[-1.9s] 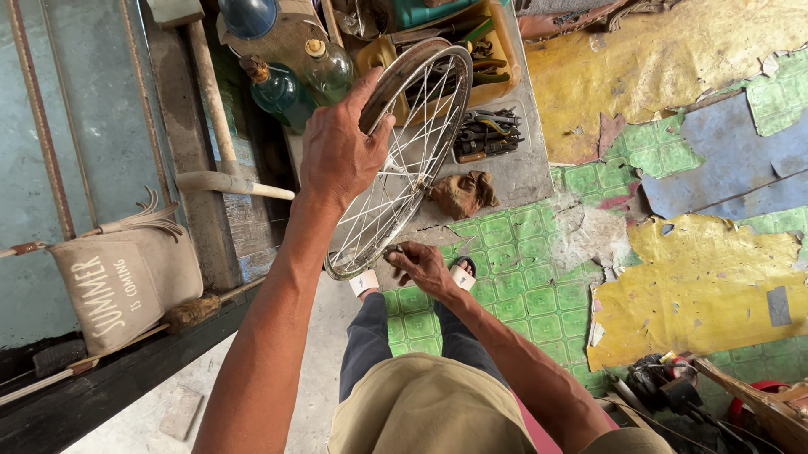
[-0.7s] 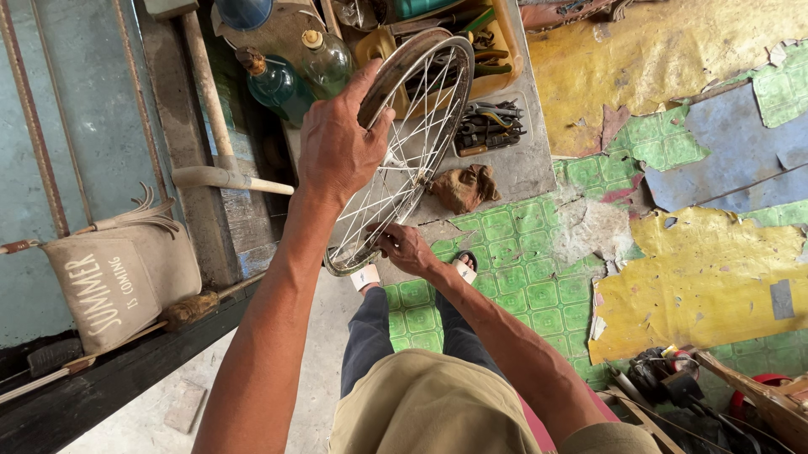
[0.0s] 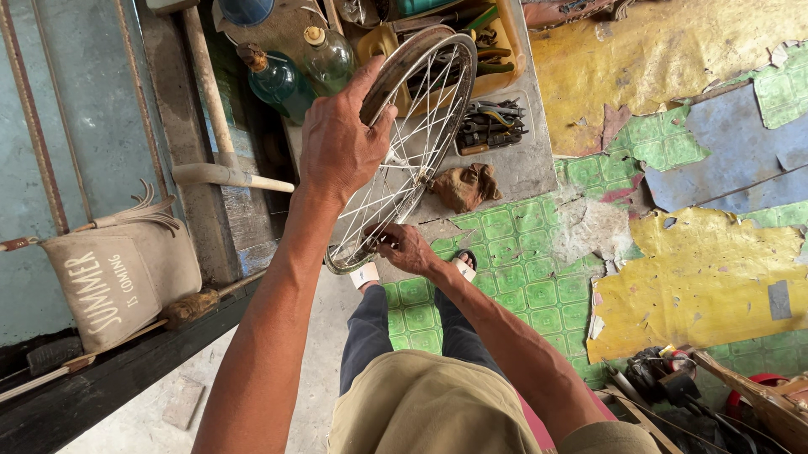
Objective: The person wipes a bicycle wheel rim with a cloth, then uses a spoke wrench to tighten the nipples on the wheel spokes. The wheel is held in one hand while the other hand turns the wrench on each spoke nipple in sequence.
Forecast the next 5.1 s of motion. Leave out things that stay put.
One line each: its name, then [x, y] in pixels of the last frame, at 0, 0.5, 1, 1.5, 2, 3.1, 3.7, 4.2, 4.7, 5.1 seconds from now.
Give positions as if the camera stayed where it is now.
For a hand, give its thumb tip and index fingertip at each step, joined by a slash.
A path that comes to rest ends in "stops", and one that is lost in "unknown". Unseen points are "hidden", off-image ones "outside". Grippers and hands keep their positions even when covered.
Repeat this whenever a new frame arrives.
small round metal spoke wrench: [380, 240] [388, 248] [395, 251] [400, 249] [389, 238] [382, 240] [381, 243] [385, 238] stops
right hand: [380, 244]/[365, 230] [391, 246]/[377, 235] [397, 251]/[376, 243] [397, 240]/[381, 241] [392, 236]/[387, 228] [373, 244]/[367, 230] stops

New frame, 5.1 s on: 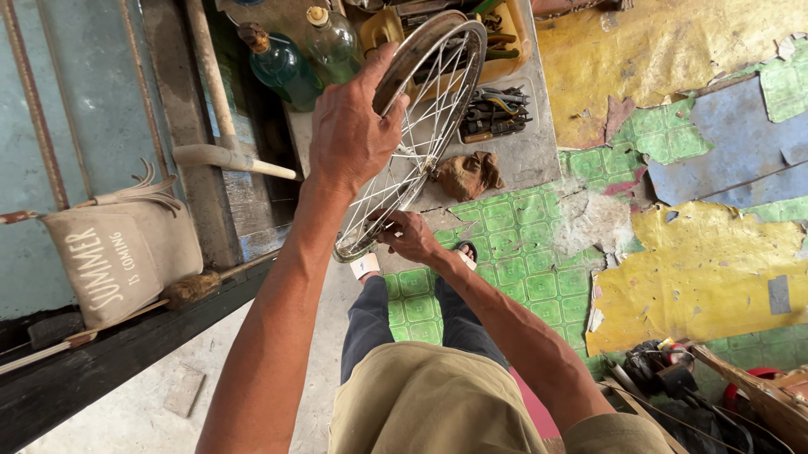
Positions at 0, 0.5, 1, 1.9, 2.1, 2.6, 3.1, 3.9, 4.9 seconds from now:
left hand: [406, 97]/[391, 43] [409, 102]/[396, 48] [412, 107]/[399, 51] stops

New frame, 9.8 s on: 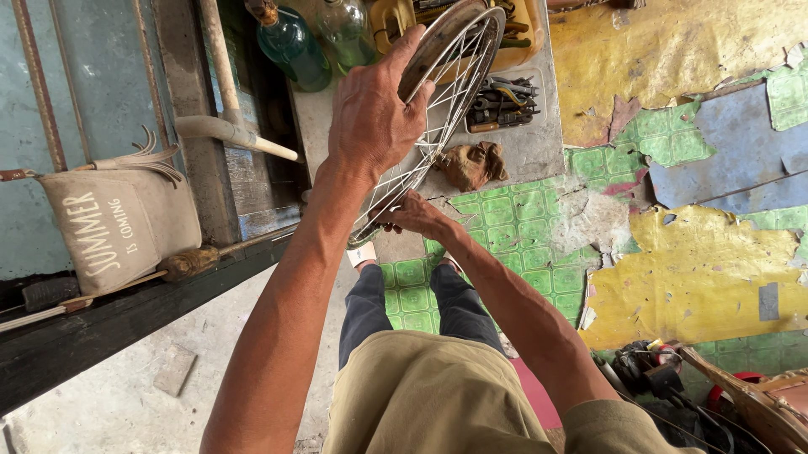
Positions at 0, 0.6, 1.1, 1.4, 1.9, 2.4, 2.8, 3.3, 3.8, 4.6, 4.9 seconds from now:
small round metal spoke wrench: [385, 214] [385, 216] [386, 219] [387, 219] [389, 215] [389, 213] [389, 216] [387, 217] [388, 225] [392, 222] [404, 212]
right hand: [371, 217]/[376, 221] [363, 209]/[375, 218] [368, 214]/[387, 229] [371, 219]/[385, 227] [373, 229]/[382, 223] [374, 226]/[366, 214] [366, 220]/[371, 209] [364, 209]/[368, 205] [373, 219]/[385, 206] [378, 210]/[393, 204] [407, 195]/[399, 199]

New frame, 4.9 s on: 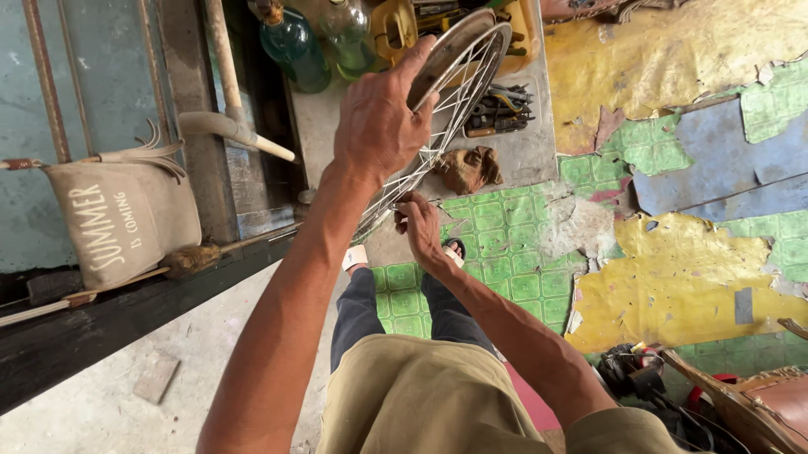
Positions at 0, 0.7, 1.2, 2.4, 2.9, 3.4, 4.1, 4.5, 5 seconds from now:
small round metal spoke wrench: [400, 214] [395, 227] [390, 220] [393, 220] [384, 220] [392, 224] [385, 221] stops
right hand: [404, 197]/[395, 202] [401, 207]/[385, 207] [369, 214]/[375, 219] [371, 211]/[376, 219] [361, 216]/[372, 221] [393, 225]/[388, 204] [379, 201]/[372, 196] [379, 208]/[364, 198] [374, 209]/[363, 202]

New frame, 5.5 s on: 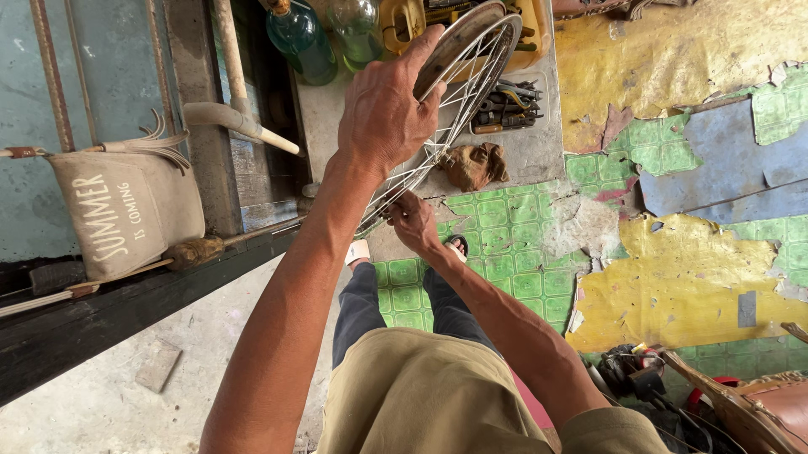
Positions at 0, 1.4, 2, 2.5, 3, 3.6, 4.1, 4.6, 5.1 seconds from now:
right hand: [390, 202]/[383, 193] [390, 203]/[375, 190] [383, 210]/[372, 194] [382, 209]/[375, 202] [381, 214]/[381, 215] [385, 212]/[378, 201] [384, 211]/[382, 210] [378, 215]/[372, 211] [382, 213]/[374, 203]

